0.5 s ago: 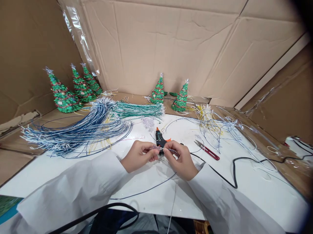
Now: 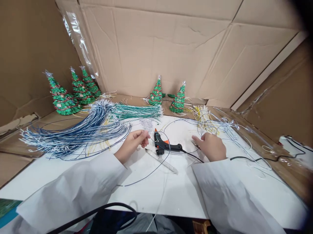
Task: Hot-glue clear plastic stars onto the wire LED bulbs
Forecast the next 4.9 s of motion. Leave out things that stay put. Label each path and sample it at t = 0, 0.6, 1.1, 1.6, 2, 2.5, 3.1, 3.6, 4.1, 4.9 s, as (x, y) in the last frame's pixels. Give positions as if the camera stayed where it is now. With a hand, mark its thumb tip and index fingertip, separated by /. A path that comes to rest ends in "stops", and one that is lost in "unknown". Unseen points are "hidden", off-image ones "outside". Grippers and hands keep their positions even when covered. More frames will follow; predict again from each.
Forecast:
black hot glue gun: (162, 144) (162, 144) (162, 144) (162, 144) (162, 144) (162, 144) (160, 144) (170, 131) (180, 131) (177, 136)
blue and white LED wire with star tip: (165, 158) (175, 172) (208, 126) (222, 125) (229, 124) hidden hidden hidden hidden hidden
left hand: (150, 131)/(150, 140) (159, 145)/(154, 154) (151, 137)/(152, 144) (148, 133)/(149, 141) (147, 132)/(148, 141) (142, 127)/(143, 135) (131, 126)/(131, 126) (152, 133)/(151, 131) (145, 125)/(146, 132) (152, 129)/(152, 137)
right hand: (194, 136)/(200, 141) (170, 137)/(170, 142) (209, 109)/(208, 113) unknown

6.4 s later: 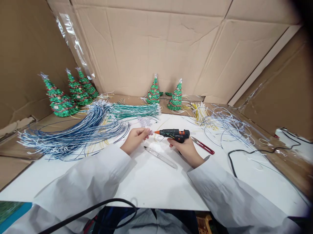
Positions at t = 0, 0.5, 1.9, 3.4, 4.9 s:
black hot glue gun: (175, 134) (175, 138) (165, 130) stops
clear pen-shaped tool: (161, 157) (161, 157) (164, 144) (153, 162) (153, 162)
clear plastic star: (151, 133) (150, 133) (148, 129) (115, 113) (132, 119)
blue and white LED wire: hidden hidden hidden (129, 134) (136, 144)
left hand: (151, 129)/(152, 136) (151, 129)/(149, 139) (150, 126)/(149, 135) (110, 105)/(117, 113) (128, 115)/(133, 120)
right hand: (168, 139)/(170, 141) (172, 140)/(174, 144) (166, 143)/(165, 150) (131, 129)/(135, 131) (133, 129)/(136, 132)

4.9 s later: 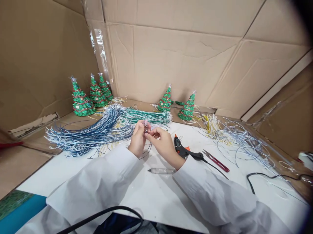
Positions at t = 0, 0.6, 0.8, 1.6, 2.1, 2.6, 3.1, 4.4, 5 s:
clear plastic star: (146, 124) (147, 122) (146, 122) (161, 142) (163, 143) (165, 146) (164, 143) (165, 148) (166, 150)
blue and white LED wire: (148, 150) (150, 151) (150, 151) (166, 162) (168, 165) stops
left hand: (143, 120)/(147, 125) (144, 119)/(147, 125) (144, 118)/(146, 124) (162, 136)/(162, 147) (164, 138)/(162, 149) (167, 141)/(165, 150) (166, 139)/(164, 148) (165, 143)/(165, 154) (166, 144)/(165, 156)
right hand: (146, 134)/(149, 137) (154, 134)/(152, 137) (159, 130)/(160, 133) (175, 140)/(177, 146) (175, 147)/(179, 152) (172, 149)/(177, 153) (172, 145)/(174, 146) (171, 149)/(173, 151) (172, 150)/(173, 153)

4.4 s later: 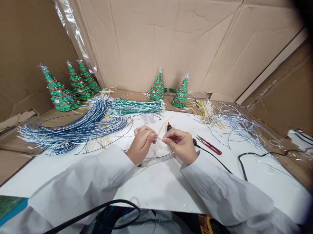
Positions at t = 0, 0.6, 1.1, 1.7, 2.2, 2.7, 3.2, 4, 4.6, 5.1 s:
clear plastic star: (156, 138) (157, 139) (157, 140) (158, 141) (157, 139) (152, 133) (152, 129) (157, 133) stops
blue and white LED wire: (160, 156) (160, 156) (161, 156) (161, 156) (162, 156) (163, 155) (166, 158) (168, 166) stops
left hand: (155, 133)/(156, 144) (155, 134)/(157, 146) (156, 135)/(157, 146) (157, 137)/(157, 147) (157, 134)/(157, 143) (152, 126)/(153, 139) (157, 132)/(158, 127) (158, 134)/(157, 137) (159, 136)/(158, 139) (159, 137)/(158, 139)
right hand: (162, 138)/(165, 140) (163, 139)/(165, 142) (164, 140)/(165, 143) (165, 141)/(166, 144) (163, 139)/(164, 141) (162, 136)/(163, 133) (164, 133)/(164, 131) (164, 136)/(163, 139) (163, 138)/(164, 141) (163, 139)/(164, 142)

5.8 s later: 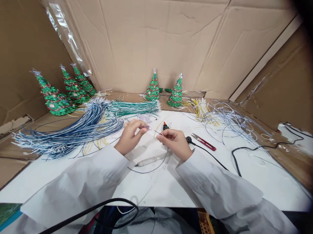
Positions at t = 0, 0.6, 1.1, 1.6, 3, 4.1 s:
black hot glue gun: (166, 127) (166, 127) (170, 137) (169, 132) (175, 124) (174, 125)
blue and white LED wire: (162, 162) (218, 106) hidden hidden hidden hidden
clear plastic star: hidden hidden (142, 125) (144, 124) (149, 125) (150, 126)
left hand: (149, 127)/(147, 130) (135, 119)/(136, 121) (145, 126)/(143, 123) (146, 127)/(144, 125) (150, 128)/(150, 126) (152, 130)/(151, 129)
right hand: (156, 136)/(159, 140) (216, 98)/(216, 101) (178, 144)/(175, 129) (173, 137)/(172, 134) (180, 118)/(171, 129) (179, 119)/(170, 129)

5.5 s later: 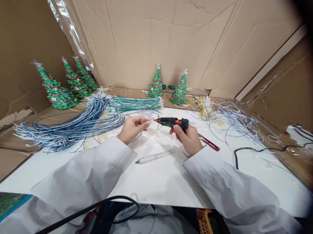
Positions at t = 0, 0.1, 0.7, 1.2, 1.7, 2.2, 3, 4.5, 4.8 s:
black hot glue gun: (174, 123) (174, 125) (172, 130) (169, 131) (167, 127) stops
clear plastic star: (149, 120) (148, 120) (143, 126) (146, 126) (145, 129) (162, 132) (159, 129) (163, 134) (163, 134)
blue and white LED wire: (138, 136) (138, 136) (138, 136) (138, 136) (140, 143) (152, 144) (158, 145) (159, 153) (160, 153)
left hand: (153, 123)/(151, 122) (152, 122)/(149, 121) (145, 127)/(144, 127) (148, 127)/(147, 127) (148, 131)/(147, 132) (162, 135)/(163, 132) (161, 131)/(159, 128) (164, 138)/(163, 135) (164, 138)/(163, 135)
right hand: (173, 125)/(171, 133) (171, 126)/(171, 130) (173, 138)/(173, 123) (172, 133)/(174, 118) (172, 127)/(175, 117) (165, 129)/(157, 128) (167, 129)/(165, 133) (169, 132)/(168, 141) (169, 132)/(168, 142)

